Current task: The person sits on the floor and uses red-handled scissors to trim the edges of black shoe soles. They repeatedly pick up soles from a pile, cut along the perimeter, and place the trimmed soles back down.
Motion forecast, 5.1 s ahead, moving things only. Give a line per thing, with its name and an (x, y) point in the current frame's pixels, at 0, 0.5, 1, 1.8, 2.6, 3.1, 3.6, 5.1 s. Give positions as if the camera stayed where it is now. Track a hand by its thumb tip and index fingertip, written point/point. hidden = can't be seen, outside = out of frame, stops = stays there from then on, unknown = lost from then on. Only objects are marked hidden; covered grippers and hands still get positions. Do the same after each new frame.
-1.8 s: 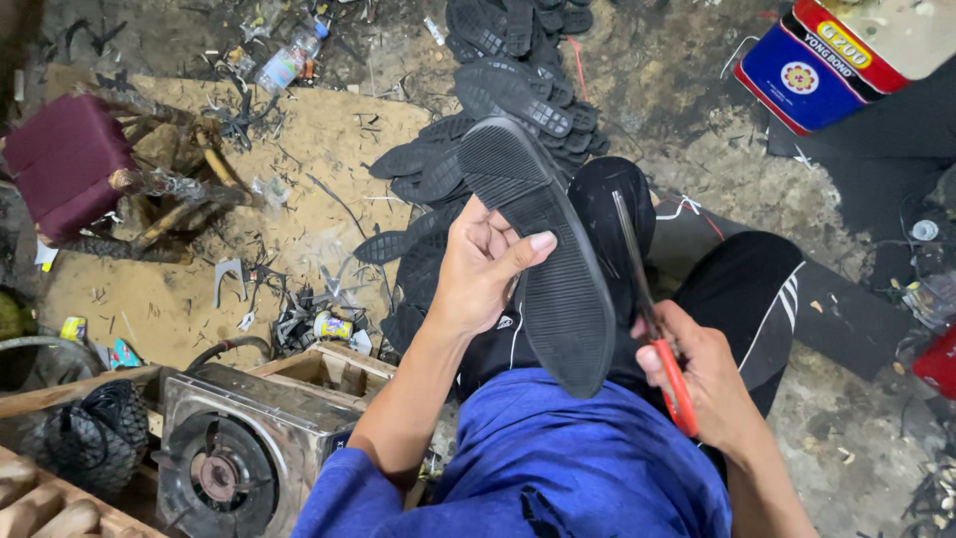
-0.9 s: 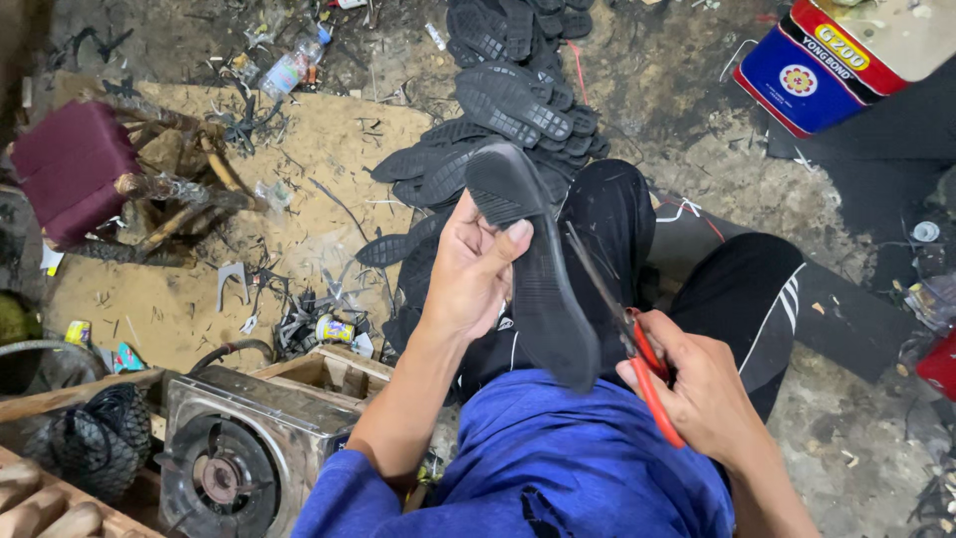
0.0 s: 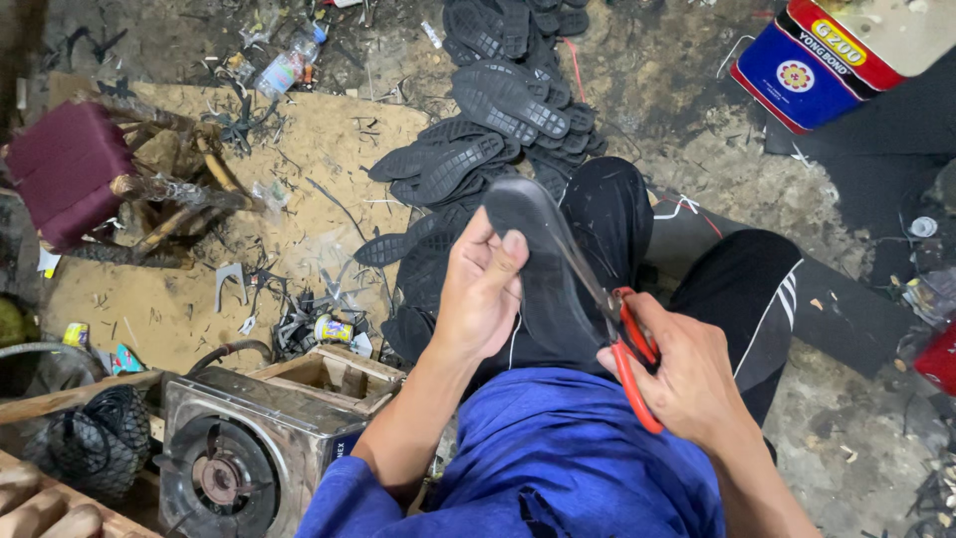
red-handled scissors: (611, 309) (622, 296) (633, 317) (656, 311) (661, 306) (648, 310) (608, 336) (687, 275)
black rubber shoe sole: (544, 269) (540, 262) (514, 256) (494, 273) (506, 239) (435, 182) (485, 196) (410, 295)
left hand: (516, 238)/(524, 201) (536, 260)/(544, 224) (500, 260)/(526, 222) (493, 286)/(508, 259) (506, 259)/(506, 215) (486, 216)/(478, 179) (504, 235)/(490, 183) (423, 310)/(406, 289)
right hand: (602, 355)/(622, 304) (600, 347)/(638, 298) (613, 368)/(654, 307) (644, 360)/(684, 317) (649, 349)/(674, 327) (637, 354)/(642, 345) (600, 388)/(603, 343) (676, 308)/(676, 313)

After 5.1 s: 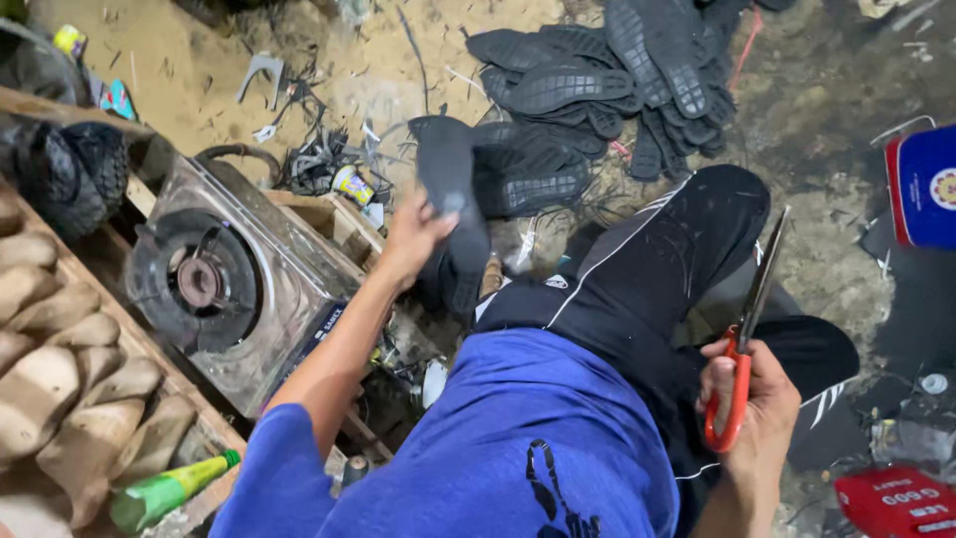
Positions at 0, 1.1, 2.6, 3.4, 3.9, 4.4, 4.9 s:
red-handled scissors: (745, 329) (721, 358) (669, 389) (699, 421) (697, 378) (698, 355) (679, 349)
black rubber shoe sole: hidden (508, 199) (730, 134) (784, 273) (697, 279) (670, 291) (661, 299)
left hand: (457, 216)/(449, 186) (568, 175)/(546, 154) (704, 218)/(729, 115) (755, 299)/(797, 235) (699, 284)/(736, 185) (675, 284)/(706, 214) (672, 262)/(691, 205)
right hand: (717, 353)/(708, 354) (695, 387)/(678, 388) (629, 418)/(664, 400) (674, 446)/(654, 429) (669, 405)/(668, 379) (659, 382)/(699, 378) (639, 375)/(697, 363)

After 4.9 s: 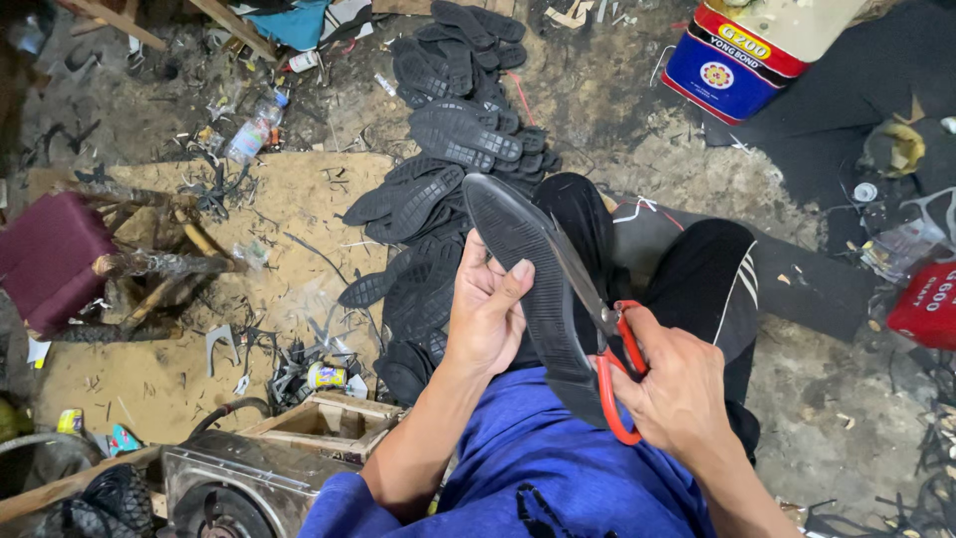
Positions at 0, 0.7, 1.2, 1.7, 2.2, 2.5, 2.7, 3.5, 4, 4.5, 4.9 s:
red-handled scissors: (603, 318) (596, 326) (607, 328) (607, 328) (615, 307) (618, 304) (622, 305) (651, 254) (655, 277) (606, 327) (600, 321)
black rubber shoe sole: (544, 296) (537, 301) (533, 283) (527, 265) (540, 273) (540, 277) (534, 279) (580, 316) (554, 251) (467, 203) (466, 208)
left hand: (527, 267)/(509, 224) (524, 273)/(510, 228) (521, 272)/(506, 227) (511, 259)/(499, 231) (534, 281)/(528, 243) (531, 280)/(532, 243) (523, 279)/(527, 238) (564, 319)/(571, 271) (538, 263)/(540, 223) (480, 234)/(435, 190) (492, 241)/(439, 192)
right hand: (589, 360)/(628, 319) (580, 367)/(614, 326) (590, 370)/(621, 328) (598, 376)/(615, 332) (595, 352)/(627, 308) (600, 351)/(632, 307) (607, 348)/(641, 330) (607, 301)/(616, 288) (597, 315)/(607, 293) (583, 386)/(623, 335) (570, 375)/(614, 313)

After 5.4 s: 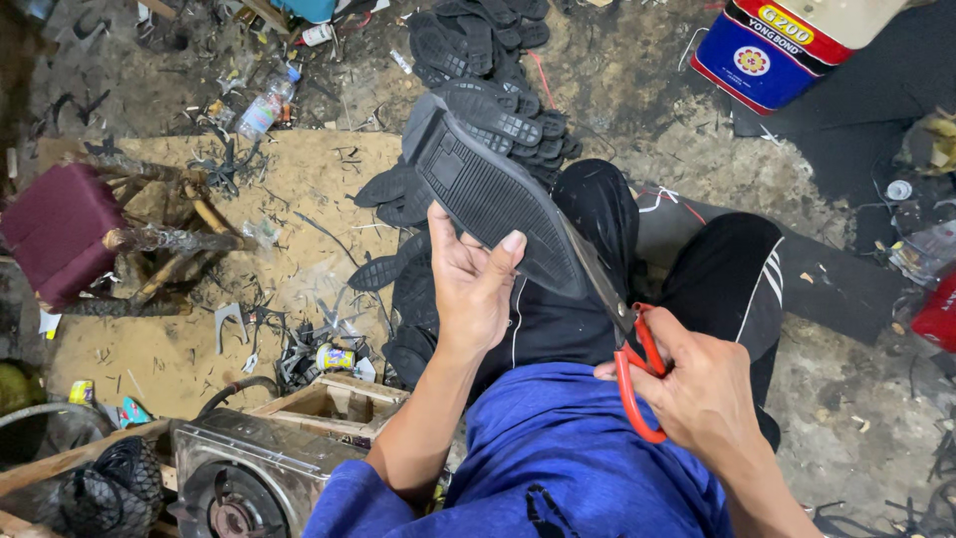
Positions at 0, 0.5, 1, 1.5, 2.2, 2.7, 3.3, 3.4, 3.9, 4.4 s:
red-handled scissors: (623, 317) (624, 310) (621, 308) (622, 316) (608, 319) (606, 323) (606, 324) (604, 323) (616, 338) (615, 289)
black rubber shoe sole: (493, 197) (508, 206) (501, 205) (510, 208) (509, 211) (501, 229) (523, 246) (520, 244) (551, 291) (562, 277)
left hand: (517, 239)/(470, 187) (536, 250)/(495, 186) (523, 244)/(483, 179) (519, 250)/(505, 193) (516, 238)/(499, 189) (515, 245)/(488, 193) (525, 251)/(506, 199) (517, 245)/(501, 193) (517, 242)/(515, 199) (547, 268)/(546, 231)
right hand: (594, 365)/(636, 330) (594, 354)/(648, 336) (595, 364)/(632, 308) (612, 357)/(629, 323) (587, 372)/(618, 330) (586, 382)/(623, 345) (590, 369)/(624, 344) (590, 373)/(623, 350) (587, 366)/(608, 354) (582, 357)/(636, 280)

